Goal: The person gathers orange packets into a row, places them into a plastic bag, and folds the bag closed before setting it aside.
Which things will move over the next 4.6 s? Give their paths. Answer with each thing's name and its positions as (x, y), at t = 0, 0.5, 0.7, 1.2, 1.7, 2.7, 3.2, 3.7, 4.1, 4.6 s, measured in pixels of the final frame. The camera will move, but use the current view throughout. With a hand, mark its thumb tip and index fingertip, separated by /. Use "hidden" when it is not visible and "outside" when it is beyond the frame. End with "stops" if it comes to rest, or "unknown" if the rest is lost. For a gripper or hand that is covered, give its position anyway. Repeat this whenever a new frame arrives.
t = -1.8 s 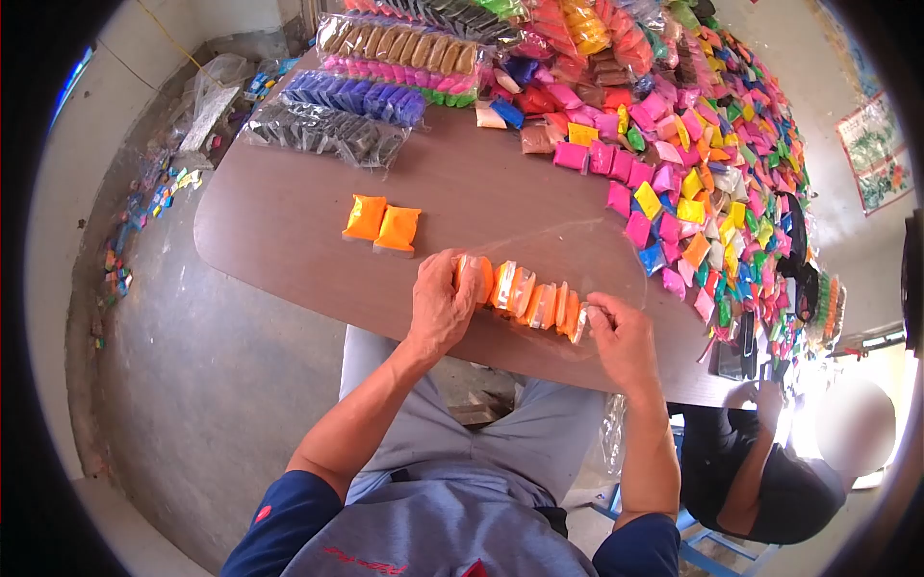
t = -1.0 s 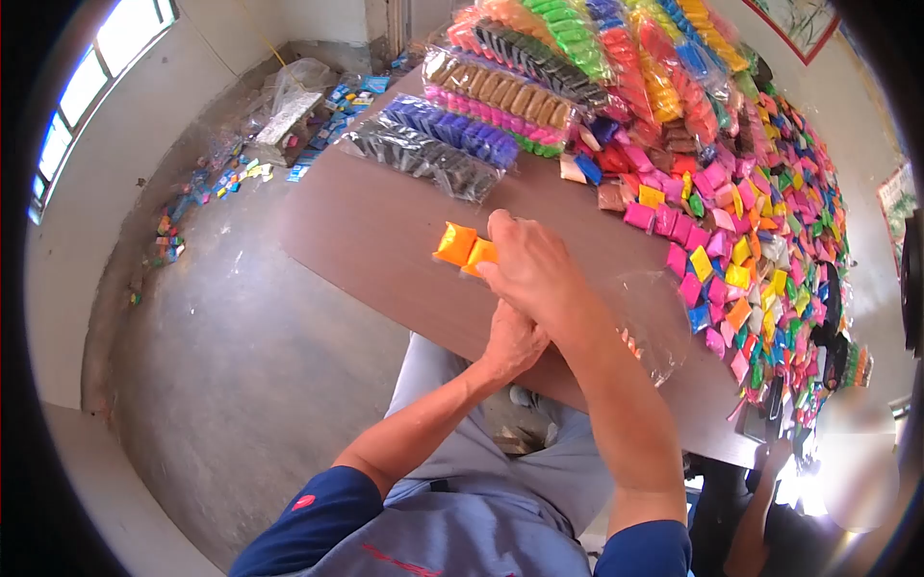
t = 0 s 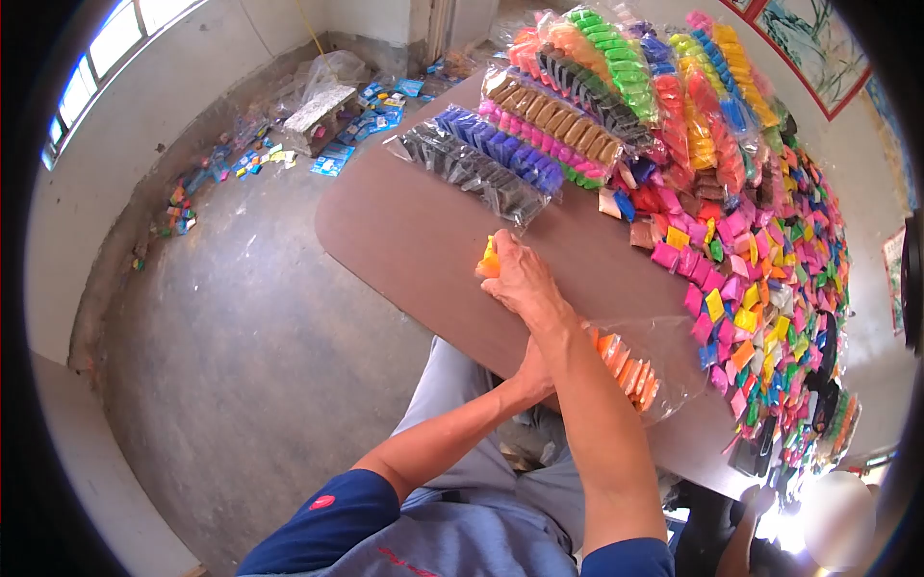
small orange packet: (489, 265) (463, 283) (461, 295) (485, 290) (683, 402) (669, 399) (664, 394) (672, 399) (678, 403) (666, 394)
small orange packet: (491, 248) (488, 260) (487, 266) (484, 280) (691, 408) (670, 391) hidden hidden hidden (666, 396)
left hand: (590, 353)/(581, 334) (586, 328)/(579, 329) (583, 327)/(576, 331) (593, 330)/(587, 334) (580, 326)/(573, 335) stops
right hand: (489, 276)/(498, 250) (472, 294)/(483, 272) (470, 308)/(484, 288) (489, 302)/(505, 286) (680, 410)/(709, 393) (663, 404)/(683, 390) (661, 399)/(671, 394) (664, 399)/(672, 389) (668, 407)/(690, 395) (654, 405)/(681, 372)

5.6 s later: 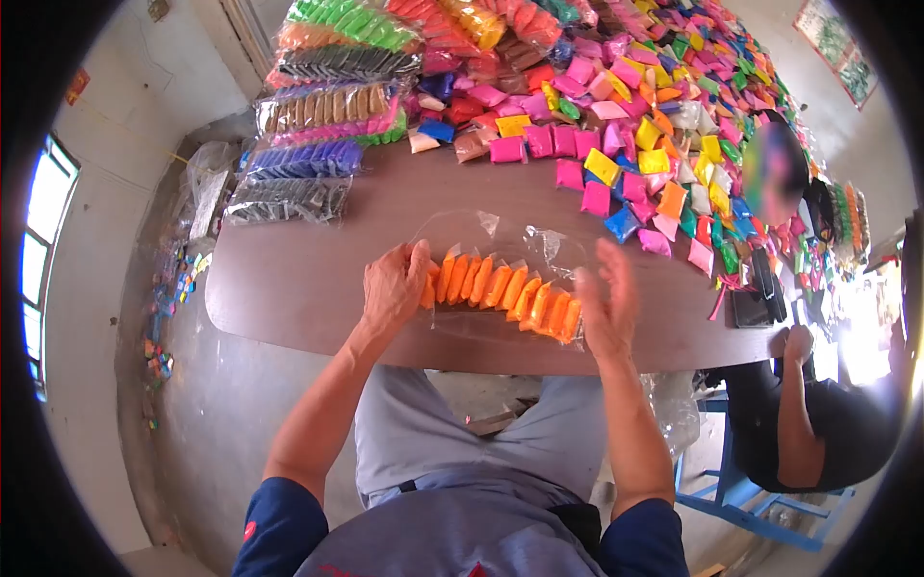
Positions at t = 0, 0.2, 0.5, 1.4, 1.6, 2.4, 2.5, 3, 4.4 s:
clear plastic bag of orange packets: (505, 286) (494, 283) (486, 304) (494, 313) (488, 312) (488, 298) (488, 296) (492, 286) (483, 295)
left hand: (424, 241)/(423, 269) (421, 235)/(414, 264) (420, 232)/(414, 266) (413, 247)/(412, 271) (411, 248)/(409, 271) (415, 253)/(407, 281) (413, 253)/(406, 281) (401, 256)/(404, 277) (436, 280)/(429, 275)
right hand: (580, 273)/(596, 249) (528, 270)/(535, 235) (469, 300)/(470, 265) (536, 309)/(541, 269) (513, 372)/(533, 295) (515, 338)/(518, 262) (506, 342)/(504, 268) (434, 337)/(428, 272) (469, 322)/(467, 281)

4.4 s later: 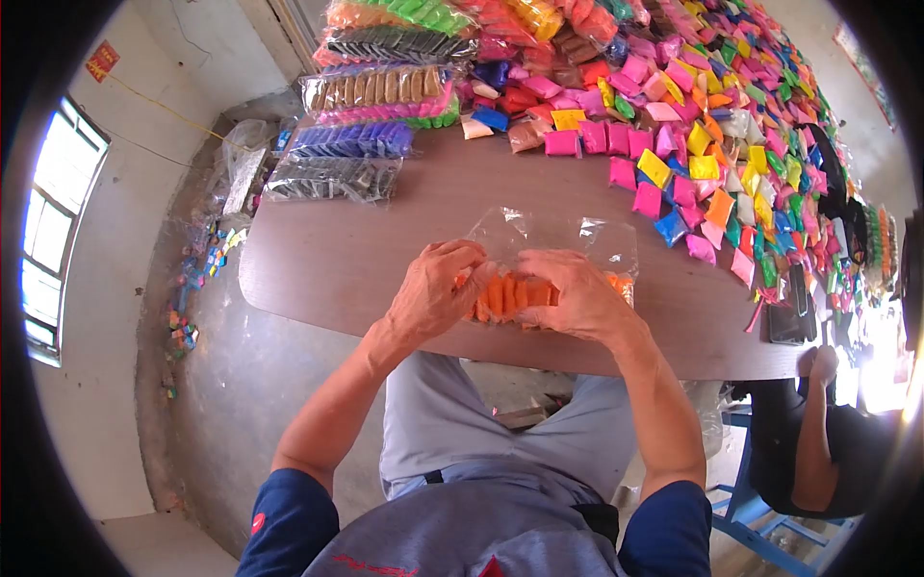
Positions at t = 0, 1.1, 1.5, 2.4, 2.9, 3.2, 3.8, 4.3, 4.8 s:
left hand: (491, 270)/(482, 264) (470, 282)/(464, 282) (472, 292)/(467, 282) (474, 280)/(470, 276) (478, 287)/(471, 280) (472, 283)/(466, 279) (487, 282)/(482, 272) (480, 282)/(475, 273) (477, 284)/(471, 279)
right hand: (521, 314)/(521, 273) (538, 279)/(528, 268) (537, 278)/(529, 272) (523, 284)/(521, 273) (584, 310)/(582, 277) (571, 301)/(569, 267) (543, 307)/(536, 283) (602, 308)/(604, 275) (605, 299)/(605, 287)

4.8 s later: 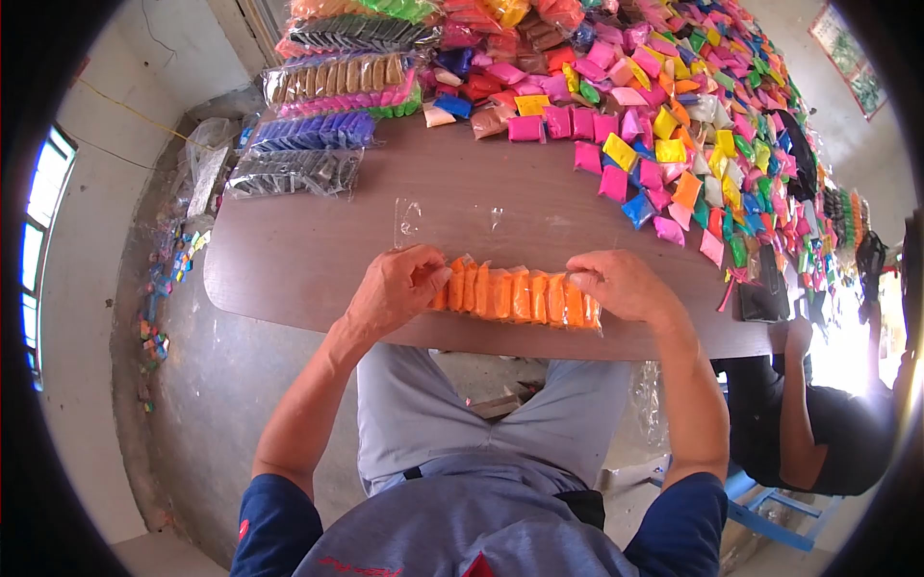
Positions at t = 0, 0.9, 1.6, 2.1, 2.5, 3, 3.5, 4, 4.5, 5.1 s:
right hand: (574, 283)/(573, 270) (573, 297)/(580, 289) (570, 284)/(574, 283) (570, 293)/(575, 285) (570, 294)/(574, 287) (572, 285)/(568, 278) (582, 290)/(569, 276) (577, 299)/(565, 287) (572, 288)/(565, 286) (576, 299)/(575, 292)

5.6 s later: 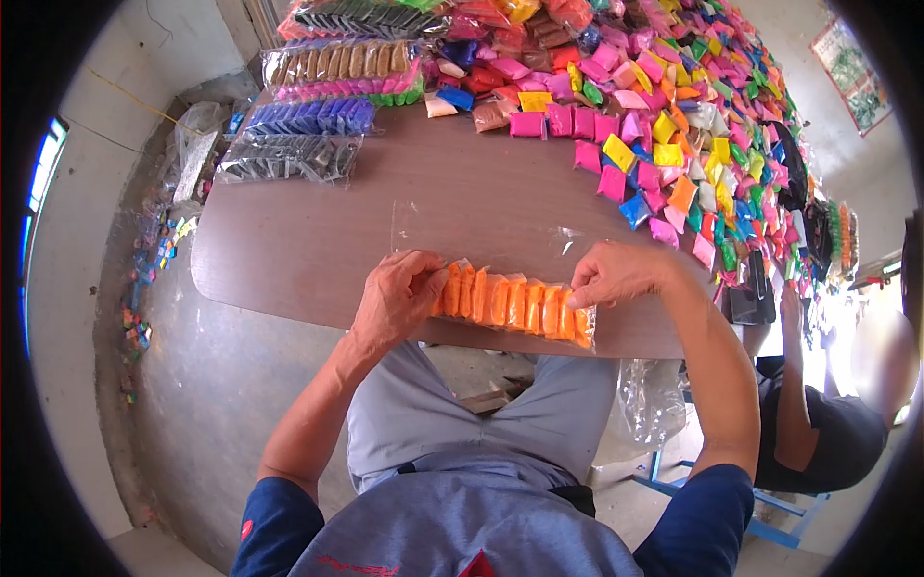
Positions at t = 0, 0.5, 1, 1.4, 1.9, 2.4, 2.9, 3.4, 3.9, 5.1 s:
left hand: (441, 275)/(435, 271) (438, 274)/(434, 268) (439, 275)/(435, 270) (441, 275)/(435, 271) (439, 276)/(434, 272) (447, 266)/(443, 261) (457, 274)/(451, 270) (466, 286)/(462, 275) (469, 278)/(459, 275) (479, 284)/(465, 278)
right hand: (577, 306)/(583, 298) (585, 290)/(584, 287) (578, 258)/(580, 266) (539, 323)/(540, 286) (476, 314)/(480, 261) (476, 300)/(464, 280) (533, 291)/(543, 252) (527, 286)/(530, 280) (499, 298)/(506, 273) (510, 236)/(512, 229)

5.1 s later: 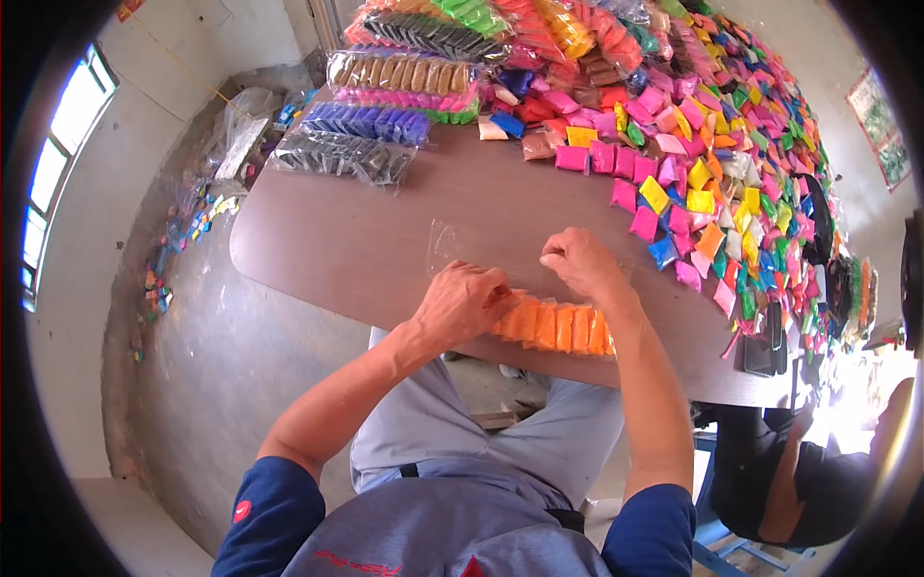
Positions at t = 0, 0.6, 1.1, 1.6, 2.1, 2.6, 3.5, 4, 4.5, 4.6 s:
left hand: (511, 302)/(498, 294) (511, 300)/(497, 297) (506, 300)/(498, 293) (456, 261)/(445, 281) (434, 241)/(421, 288) (430, 277)/(423, 307) (438, 308)/(418, 328) stops
right hand: (545, 262)/(547, 256) (546, 300)/(549, 303) (551, 329)/(554, 332) (548, 335)/(552, 338) (552, 339)/(552, 335) (550, 336)/(549, 336) (594, 329)/(602, 322) (626, 312)/(634, 303) (621, 321)/(626, 316) (621, 327)/(624, 325)

